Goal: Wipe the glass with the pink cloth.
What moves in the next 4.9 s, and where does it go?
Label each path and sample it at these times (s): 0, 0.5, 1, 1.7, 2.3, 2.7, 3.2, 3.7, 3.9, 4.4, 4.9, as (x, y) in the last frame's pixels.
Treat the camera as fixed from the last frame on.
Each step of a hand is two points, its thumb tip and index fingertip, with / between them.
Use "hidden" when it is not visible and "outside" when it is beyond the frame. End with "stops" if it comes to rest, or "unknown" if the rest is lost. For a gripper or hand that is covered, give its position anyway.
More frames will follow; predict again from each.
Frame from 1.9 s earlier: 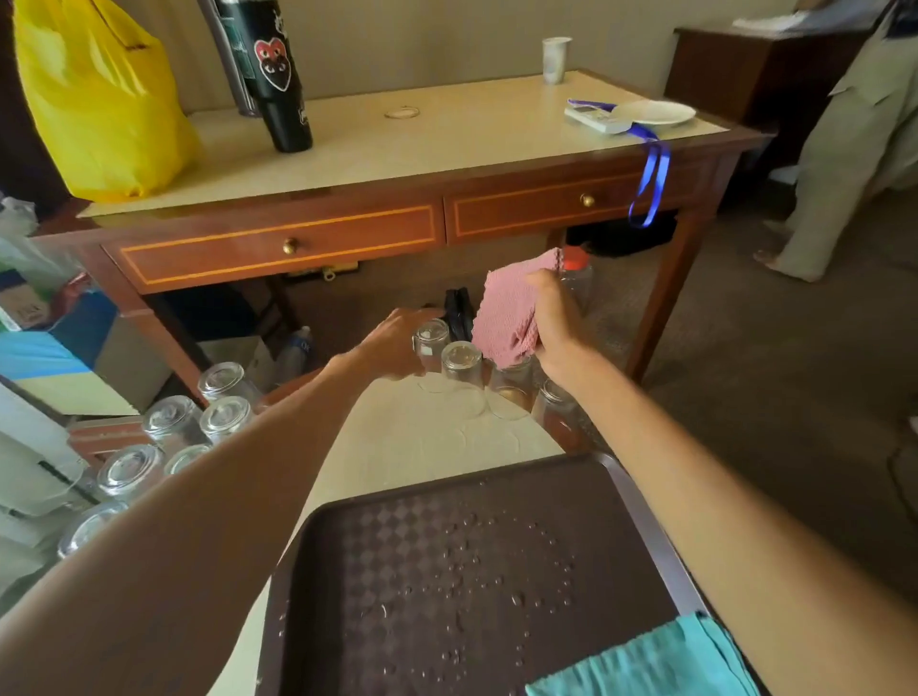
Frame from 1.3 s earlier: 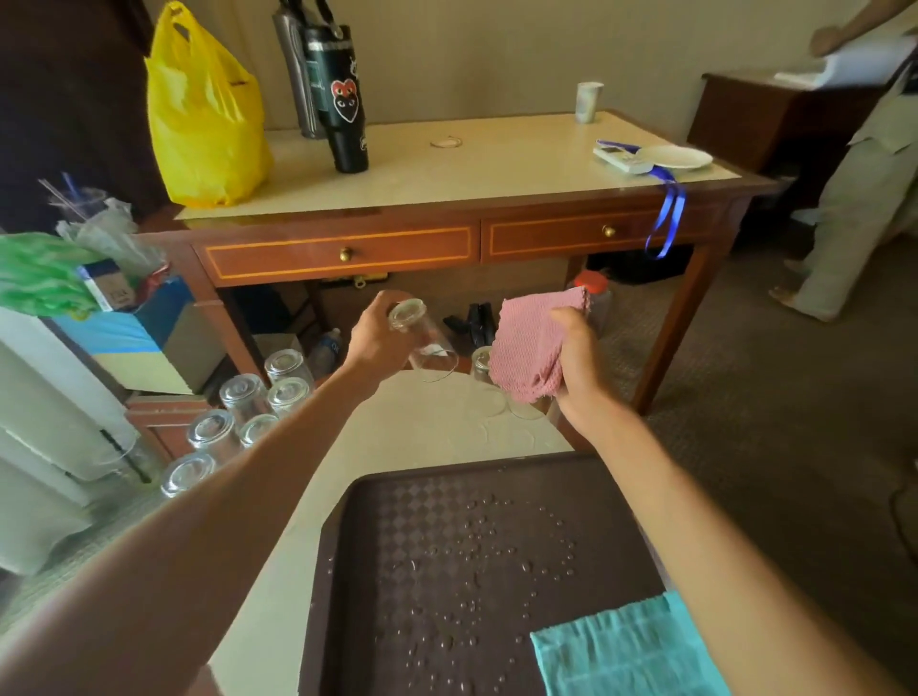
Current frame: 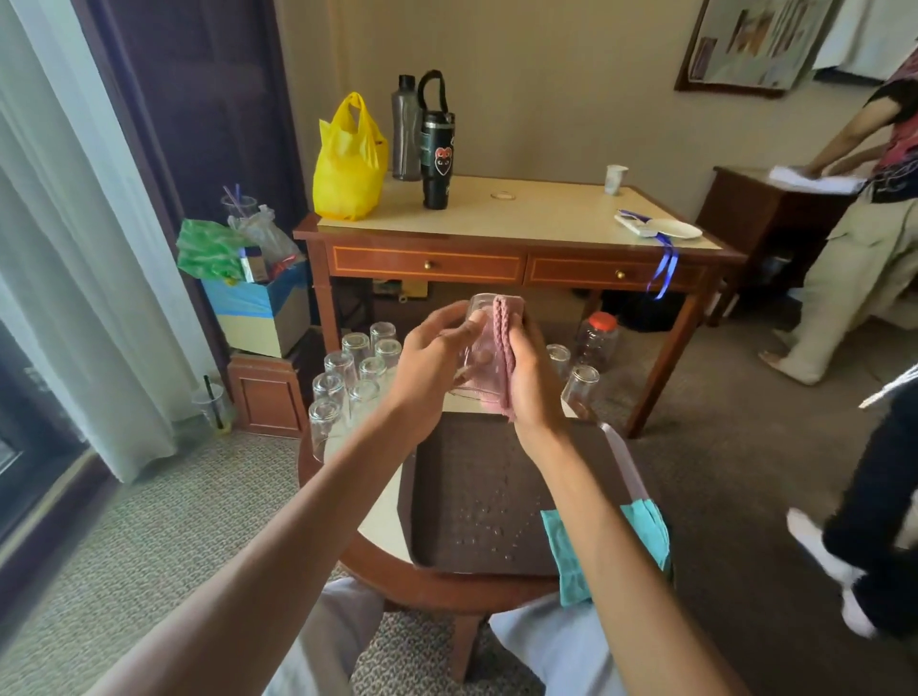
clear drinking glass: (486, 347) (483, 338) (481, 343) (481, 355) (487, 346) (482, 352) (483, 338) (486, 333) (472, 328) (490, 336) (484, 342)
pink cloth: (502, 354) (499, 333) (476, 370) (479, 379) (491, 382) (489, 351) (493, 383) (501, 335) (483, 363) (506, 341) (480, 372)
left hand: (481, 318)/(485, 307) (459, 304)/(482, 305) (465, 307)/(473, 310) (459, 316)/(469, 320) (485, 316)/(490, 318) (461, 319)/(487, 333) (486, 293)/(493, 308) (469, 290)/(483, 297) (463, 287)/(463, 305) (482, 303)/(496, 311) (463, 320)/(482, 330)
right hand: (512, 318)/(492, 301) (497, 302)/(497, 292) (481, 333)/(480, 328) (483, 339)/(477, 336) (517, 318)/(466, 344) (495, 309)/(481, 313) (508, 318)/(464, 331) (522, 278)/(473, 306) (501, 302)/(455, 332) (530, 278)/(475, 304) (476, 322)/(481, 322)

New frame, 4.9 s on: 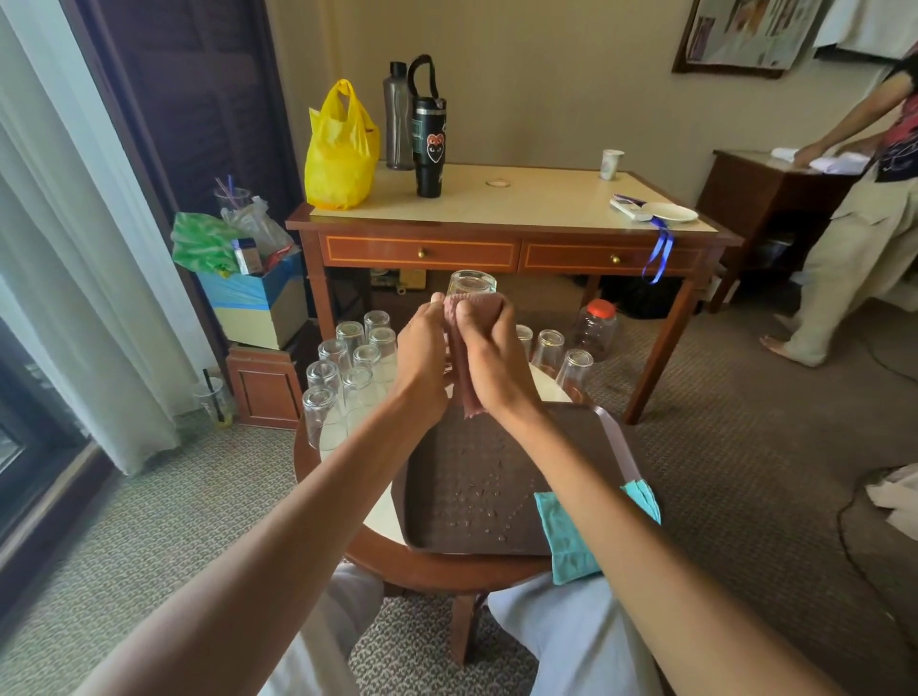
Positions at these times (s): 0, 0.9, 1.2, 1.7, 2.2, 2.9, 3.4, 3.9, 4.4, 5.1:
clear drinking glass: (469, 321) (476, 315) (473, 319) (476, 318) (479, 326) (482, 332) (472, 328) (471, 330) (471, 330) (442, 313)
pink cloth: (465, 352) (488, 323) (473, 376) (480, 358) (490, 339) (490, 352) (484, 343) (477, 370) (486, 378) (484, 422)
left hand: (448, 301)/(468, 311) (477, 288)/(492, 291) (462, 290)/(467, 299) (474, 284)/(472, 301) (461, 299)/(485, 314) (468, 298)/(489, 318) (453, 307)/(480, 323) (451, 303)/(462, 314) (463, 295)/(485, 330) (449, 292)/(452, 305)
right hand: (460, 301)/(466, 302) (512, 262)/(478, 288) (485, 312)/(450, 336) (505, 290)/(456, 321) (510, 270)/(464, 307) (521, 281)/(467, 321) (492, 279)/(465, 307) (484, 299)/(458, 326) (507, 304)/(462, 339) (533, 358)/(463, 381)

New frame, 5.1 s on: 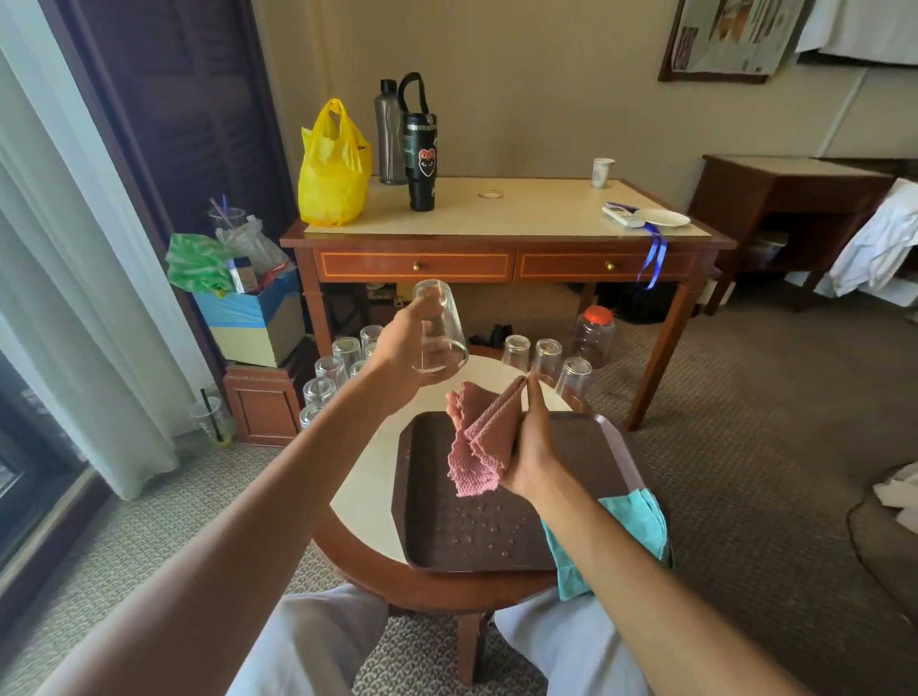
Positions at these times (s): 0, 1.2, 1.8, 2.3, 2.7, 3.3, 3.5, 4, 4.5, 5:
clear drinking glass: (438, 327) (460, 386) (458, 386) (447, 370) (457, 390) (448, 373) (445, 374) (441, 385) (442, 393) (403, 389)
pink cloth: (483, 436) (493, 406) (489, 427) (486, 415) (516, 430) (490, 418) (485, 421) (487, 428) (470, 433) (483, 455)
left hand: (444, 306)/(448, 318) (449, 352)/(455, 395) (440, 342)/(448, 368) (440, 325)/(438, 347) (464, 346)/(456, 352) (441, 321)/(440, 338) (432, 323)/(434, 343) (422, 336)/(427, 355) (422, 359)/(435, 385) (413, 347)/(394, 350)
right hand: (531, 369)/(461, 395) (502, 350)/(486, 358) (503, 350)/(469, 396) (504, 346)/(462, 389) (469, 373)/(461, 418) (483, 349)/(459, 390) (483, 348)/(457, 389) (472, 350)/(450, 403) (481, 365)/(462, 399) (499, 388)/(454, 426)

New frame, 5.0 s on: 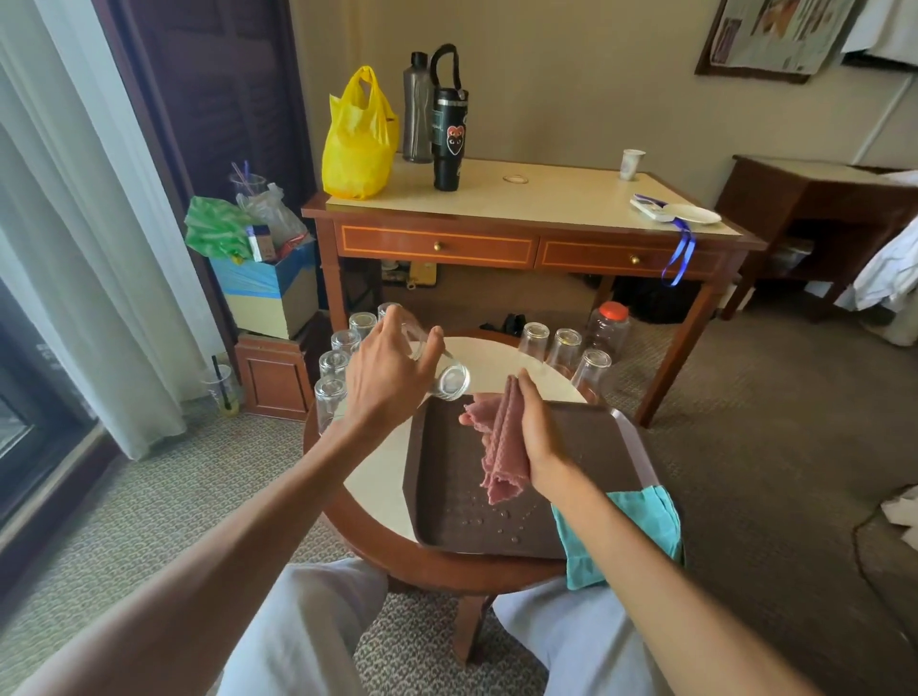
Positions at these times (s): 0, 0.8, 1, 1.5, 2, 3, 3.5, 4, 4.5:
clear drinking glass: (429, 364) (372, 463) (370, 468) (370, 468) (370, 468) (370, 468) (370, 468) (371, 464) (443, 412)
pink cloth: (501, 439) (475, 476) (477, 485) (477, 489) (452, 448) (464, 465) (484, 449) (453, 455) (500, 442)
left hand: (438, 324)/(417, 326) (407, 448)/(380, 424) (412, 405)/(395, 396) (455, 443)/(463, 440) (426, 407)/(431, 398) (443, 432)/(457, 414) (408, 442)/(397, 390) (391, 477)/(371, 434) (450, 443)/(459, 383)
right hand: (521, 373)/(472, 409) (484, 418)/(434, 452) (480, 422)/(430, 465) (480, 426)/(443, 454) (481, 444)/(486, 421) (438, 470)/(443, 461) (469, 442)/(469, 448) (442, 433)/(443, 461) (477, 404)/(476, 444)

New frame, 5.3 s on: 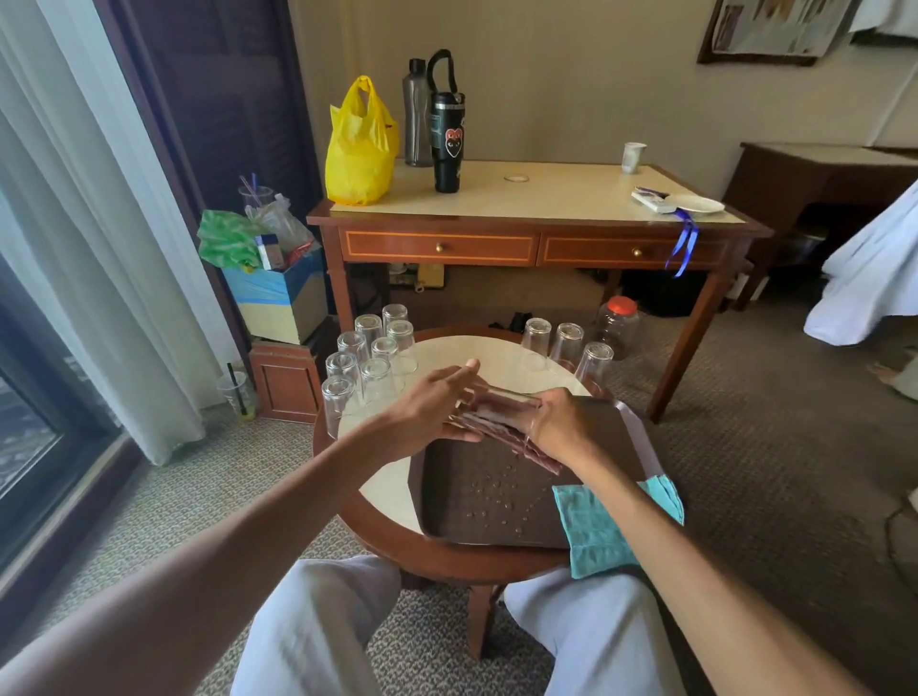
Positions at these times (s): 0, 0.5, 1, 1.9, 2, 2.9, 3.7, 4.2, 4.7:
clear drinking glass: (496, 413) (489, 415) (484, 394) (482, 386) (475, 386) (458, 402) (455, 398) (465, 405) (478, 383)
pink cloth: (505, 433) (498, 423) (488, 414) (496, 412) (485, 407) (470, 410) (464, 406) (476, 417) (486, 410)
left hand: (475, 365)/(490, 394) (475, 363)/(486, 390) (462, 352)/(474, 369) (461, 339)/(473, 362) (458, 344)/(471, 364) (452, 358)/(462, 380) (455, 359)/(459, 374) (455, 357)/(460, 380) (467, 331)/(466, 350)
right hand: (505, 410)/(517, 431) (540, 405)/(533, 420) (460, 380)/(474, 389) (483, 388)/(476, 429) (485, 390)/(497, 404) (517, 380)/(508, 403) (505, 371)/(504, 396) (494, 386)/(505, 409) (475, 373)/(468, 424)

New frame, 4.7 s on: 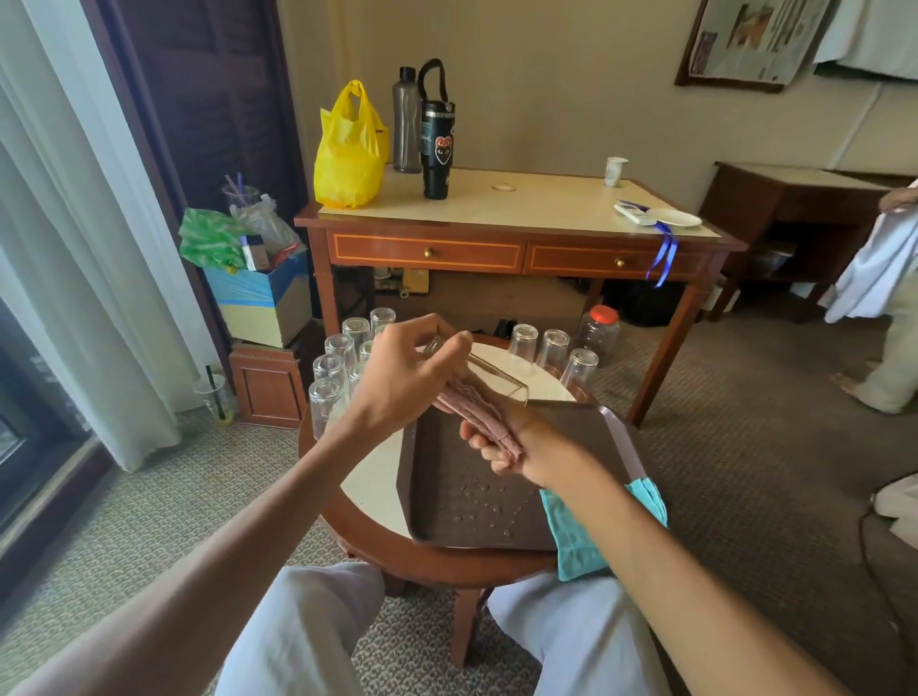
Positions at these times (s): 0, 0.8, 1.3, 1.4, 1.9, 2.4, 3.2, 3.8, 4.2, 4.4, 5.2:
clear drinking glass: (476, 382) (477, 321) (484, 267) (476, 267) (494, 266) (486, 285) (479, 288) (438, 327) (380, 368) (364, 403) (369, 414)
pink cloth: (479, 410) (483, 334) (487, 299) (479, 286) (492, 298) (484, 304) (477, 321) (490, 373) (486, 406) (454, 419) (468, 407)
left hand: (463, 331)/(461, 351) (459, 266)/(470, 290) (459, 210)/(469, 220) (459, 205)/(467, 233) (476, 195)/(475, 215) (458, 226)/(465, 249) (460, 228)/(457, 254) (416, 276)/(422, 300) (382, 336)/(361, 332) (383, 391)/(363, 366) (393, 395)/(371, 369)
right hand: (468, 374)/(461, 425) (512, 322)/(526, 349) (460, 251)/(466, 307) (491, 265)/(503, 292) (474, 241)/(462, 301) (477, 276)/(492, 307) (457, 267)/(458, 331) (476, 348)/(486, 373) (483, 389)/(475, 400) (455, 410)/(444, 410) (453, 366)/(447, 395)

